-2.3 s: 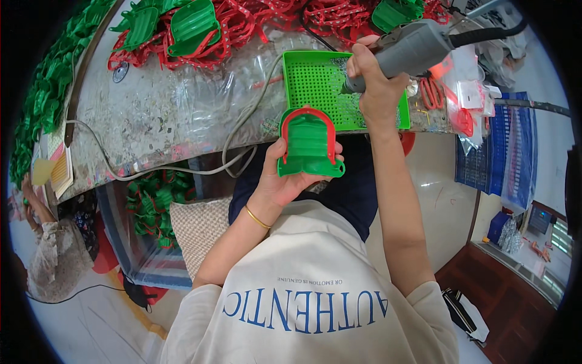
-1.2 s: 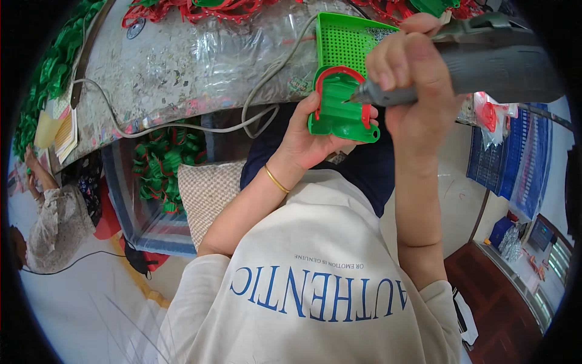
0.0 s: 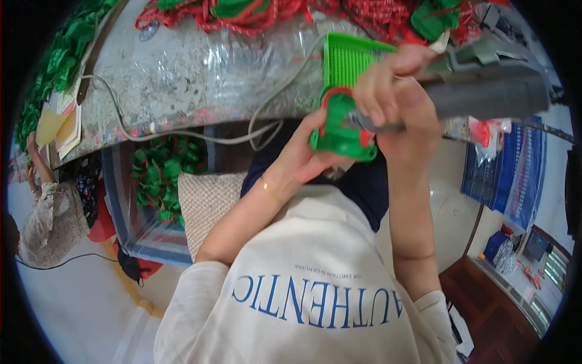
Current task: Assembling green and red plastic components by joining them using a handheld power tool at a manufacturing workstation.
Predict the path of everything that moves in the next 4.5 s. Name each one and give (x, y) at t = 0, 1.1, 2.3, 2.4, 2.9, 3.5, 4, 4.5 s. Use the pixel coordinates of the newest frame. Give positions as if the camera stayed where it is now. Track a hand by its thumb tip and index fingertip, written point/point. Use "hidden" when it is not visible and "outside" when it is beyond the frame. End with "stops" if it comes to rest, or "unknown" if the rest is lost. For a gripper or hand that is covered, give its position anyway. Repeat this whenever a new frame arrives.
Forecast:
green plastic shell: (241, 7) outside (188, 25) (191, 23) (155, 15) (340, 130) (386, 138) (394, 128)
red U-shaped plastic trim: hidden hidden (301, 32) (299, 33) (297, 45) (330, 97) (380, 102) (382, 104)
left hand: (321, 108)/(351, 108) outside (199, 50)/(191, 44) (199, 45)/(192, 41) (164, 35)/(156, 34) (312, 106)/(333, 93) (347, 118)/(373, 113) (371, 121)/(370, 91)
right hand: (392, 87)/(393, 66) (281, 24)/(287, 18) (319, 45)/(328, 43) (323, 45)/(332, 40) (325, 52)/(327, 45) (357, 101)/(357, 95) (407, 110)/(406, 103) (397, 114)/(396, 104)

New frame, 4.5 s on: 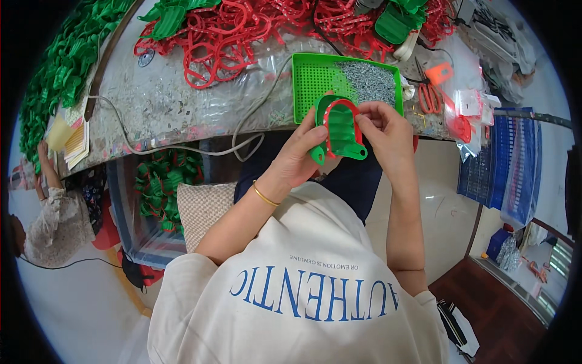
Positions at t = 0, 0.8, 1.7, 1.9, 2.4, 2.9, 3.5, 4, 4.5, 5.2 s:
gray electric screwdriver: (367, 4) (367, 4) (367, 4) (367, 4) outside outside (457, 39) (398, 53) (384, 54) (408, 57)
green plastic shell: (338, 130) (332, 127) (326, 126) (322, 137) (321, 139) (304, 139) (318, 136) stops
red U-shaped plastic trim: (342, 111) (340, 110) (327, 105) (325, 115) (334, 116) (317, 116) (320, 110) stops
left hand: (326, 127)/(332, 100) (324, 131)/(322, 93) (314, 126)/(326, 99) (302, 131)/(326, 112) (300, 128)/(332, 116) (284, 127)/(317, 119) (295, 120)/(334, 123) stops
right hand: (359, 119)/(358, 109) (352, 117)/(352, 112) (349, 124)/(354, 118) (344, 138)/(349, 129) outside outside (449, 93)/(405, 62) (356, 43)/(362, 40) (346, 46)/(351, 45) (366, 37)/(373, 35)

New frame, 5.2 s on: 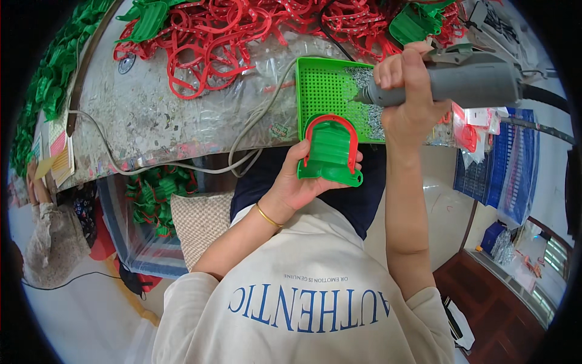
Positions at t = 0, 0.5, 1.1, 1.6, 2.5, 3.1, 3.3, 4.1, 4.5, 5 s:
gray electric screwdriver: (447, 85) (442, 94) (441, 102) (457, 108) (409, 62) (459, 88) (467, 125) (456, 140) (449, 152) (416, 60)
green plastic shell: (329, 151) (331, 150) (332, 150) (332, 150) (332, 148) (333, 147) (332, 147) (333, 149) (332, 151) (318, 147)
red U-shaped plastic trim: (331, 122) (332, 122) (333, 122) (333, 121) (333, 118) (334, 118) (334, 118) (335, 119) (334, 121) (319, 117)
right hand: (401, 53)/(409, 49) (392, 69)/(393, 58) (383, 73)/(389, 74) (400, 80)/(401, 71) (367, 53)/(375, 51) (429, 66)/(425, 60) (434, 110)/(425, 93) (402, 132)/(404, 128) (395, 147)/(398, 137) (376, 54)/(385, 51)

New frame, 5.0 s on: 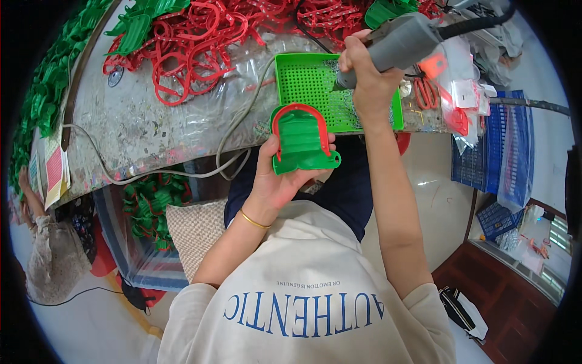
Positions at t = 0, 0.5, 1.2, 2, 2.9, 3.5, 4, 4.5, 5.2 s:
gray electric screwdriver: (393, 48) (380, 51) (404, 92) (364, 120) (432, 9) outside outside stops
green plastic shell: (301, 141) (301, 142) (303, 139) (304, 152) (258, 170) hidden hidden hidden hidden
red U-shaped plastic trim: (299, 111) (299, 112) (298, 109) (290, 118) (252, 134) hidden hidden hidden hidden
green plastic shell: (134, 34) (134, 34) (134, 34) (134, 34) (134, 34) (134, 34) (134, 34) (134, 34) (116, 76)
left hand: (272, 130)/(317, 125) (270, 132)/(317, 126) (272, 129)/(316, 120) (276, 133)/(315, 125) (219, 158)/(275, 142) (142, 217)/(154, 210) (138, 61)/(124, 40) (126, 52)/(122, 43) (103, 95)/(103, 90)
right hand: (347, 41)/(356, 37) (339, 46)/(345, 44) (358, 67)/(354, 57) (302, 102)/(308, 105) outside (426, 18)/(428, 8) (312, 102)/(314, 88) (213, 103)/(208, 81) (203, 68)/(206, 63)

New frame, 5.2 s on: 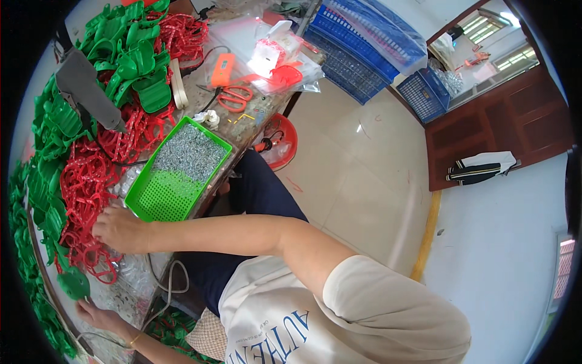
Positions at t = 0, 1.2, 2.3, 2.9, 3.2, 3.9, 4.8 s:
green plastic shell: (74, 284) (170, 278) (194, 261) (204, 245) (198, 234) (192, 231) (193, 229)
red U-shaped plastic trim: hidden (150, 269) (181, 252) (186, 232) (184, 207) (189, 204) (183, 210)
left hand: (78, 300)/(76, 297) (164, 275)/(164, 258) (180, 270)/(191, 240) (174, 254)/(198, 214) (173, 248)/(194, 206) (185, 250)/(175, 206) (188, 242)/(178, 207)
right hand: (105, 242)/(104, 238) (166, 281)/(164, 271) (201, 268)/(194, 260) (198, 211)/(194, 201) (202, 193)/(201, 186) (205, 196)/(203, 192) (204, 201)/(204, 195)

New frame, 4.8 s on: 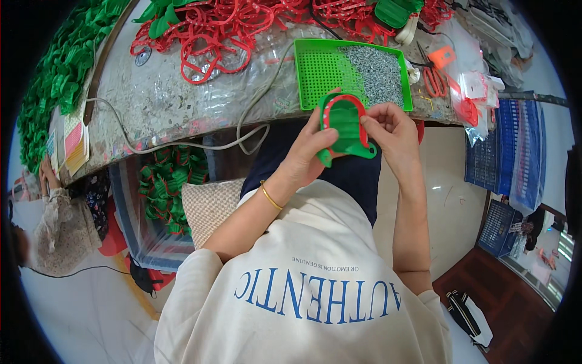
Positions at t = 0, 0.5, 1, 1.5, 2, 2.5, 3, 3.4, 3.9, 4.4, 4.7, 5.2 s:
gray electric screwdriver: outside outside outside (412, 2) (370, 11) (368, 11) (403, 10) (394, 20) (396, 27) (412, 40) (408, 16) (374, 10)
green plastic shell: (344, 127) (326, 133) (326, 125) (320, 107) (315, 104) (314, 105) (315, 104) (318, 105) (320, 108) (322, 111) (315, 104) (317, 103)
red U-shaped plastic trim: (345, 105) (327, 105) (327, 97) (317, 80) (313, 78) (311, 79) (312, 79) (315, 78) (318, 81) (321, 85) (314, 77) (314, 76)
left hand: (338, 132)/(339, 97) (305, 125)/(332, 102) (304, 116)/(343, 111) (293, 95)/(335, 95) (288, 94)/(330, 93) (289, 95)/(329, 94) (290, 93)/(331, 93) (293, 94)/(332, 92) unknown
right hand: (364, 119)/(367, 115) outside (414, 4)/outside outside (326, 10)/(331, 6) (325, 11)/(329, 10) (341, 3)/outside (328, 15)/(333, 5) (328, 19)/(333, 11) (340, 29)/(342, 13) (347, 7)/outside (331, 9)/(336, 6)

